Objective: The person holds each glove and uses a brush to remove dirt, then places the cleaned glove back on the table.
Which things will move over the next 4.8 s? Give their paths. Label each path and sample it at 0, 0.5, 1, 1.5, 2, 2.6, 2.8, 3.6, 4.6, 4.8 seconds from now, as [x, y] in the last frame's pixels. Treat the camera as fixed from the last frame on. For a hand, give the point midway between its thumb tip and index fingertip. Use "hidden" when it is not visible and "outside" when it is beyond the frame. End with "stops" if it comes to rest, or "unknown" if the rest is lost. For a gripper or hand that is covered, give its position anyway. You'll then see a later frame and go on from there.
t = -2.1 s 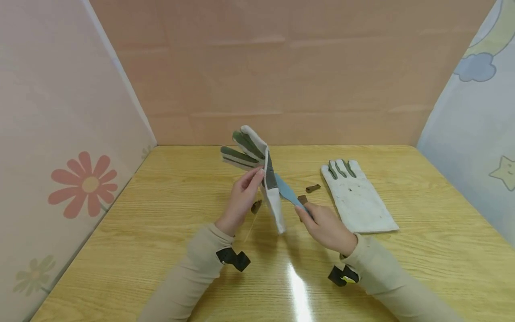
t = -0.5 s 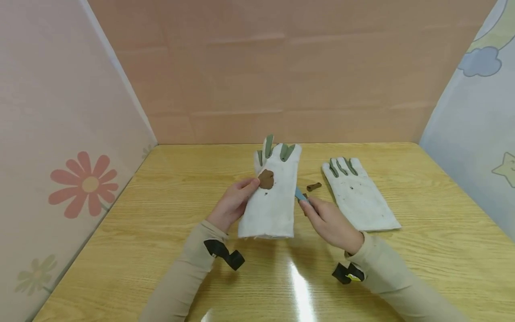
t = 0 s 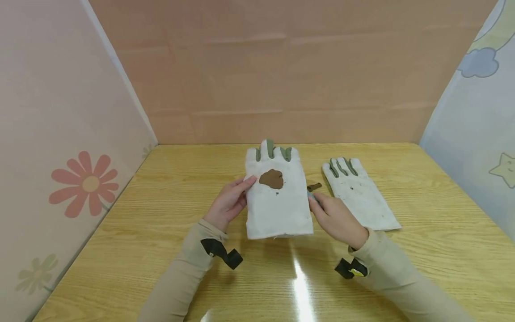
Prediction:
white work glove with green finger sides: [277, 192] [275, 191] [270, 195] [271, 197] [271, 196] [265, 193] stops
blue silicone spatula: [310, 195] [316, 182] [302, 182] [289, 191] [296, 186] [297, 189] [296, 184] [292, 183] [296, 191] [299, 184]
left hand: [261, 179] [255, 173] [255, 173] [257, 172] [256, 172] [250, 170] stops
right hand: [316, 207] [326, 201] [315, 205] [304, 212] [311, 210] [311, 212] [310, 208] [308, 208] [312, 214] [310, 209]

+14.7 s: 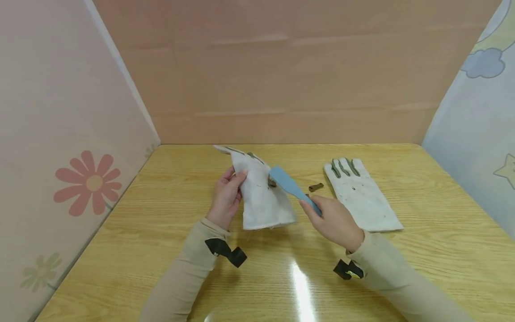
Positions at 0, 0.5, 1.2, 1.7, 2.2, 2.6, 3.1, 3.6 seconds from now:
white work glove with green finger sides: [260, 190] [264, 191] [262, 190] [262, 190] [260, 190] [257, 188] [232, 182] [229, 195]
blue silicone spatula: [296, 191] [293, 187] [295, 189] [292, 187] [297, 188] [301, 197] [315, 192] [319, 192]
brown dirt clump: [272, 182] [275, 184] [275, 184] [274, 185] [292, 194] [291, 198] [290, 203] [290, 203]
left hand: [248, 167] [251, 169] [249, 167] [249, 168] [248, 167] [244, 166] [219, 162] [215, 181]
right hand: [312, 212] [311, 211] [311, 212] [310, 211] [310, 211] [317, 219] [331, 215] [334, 216]

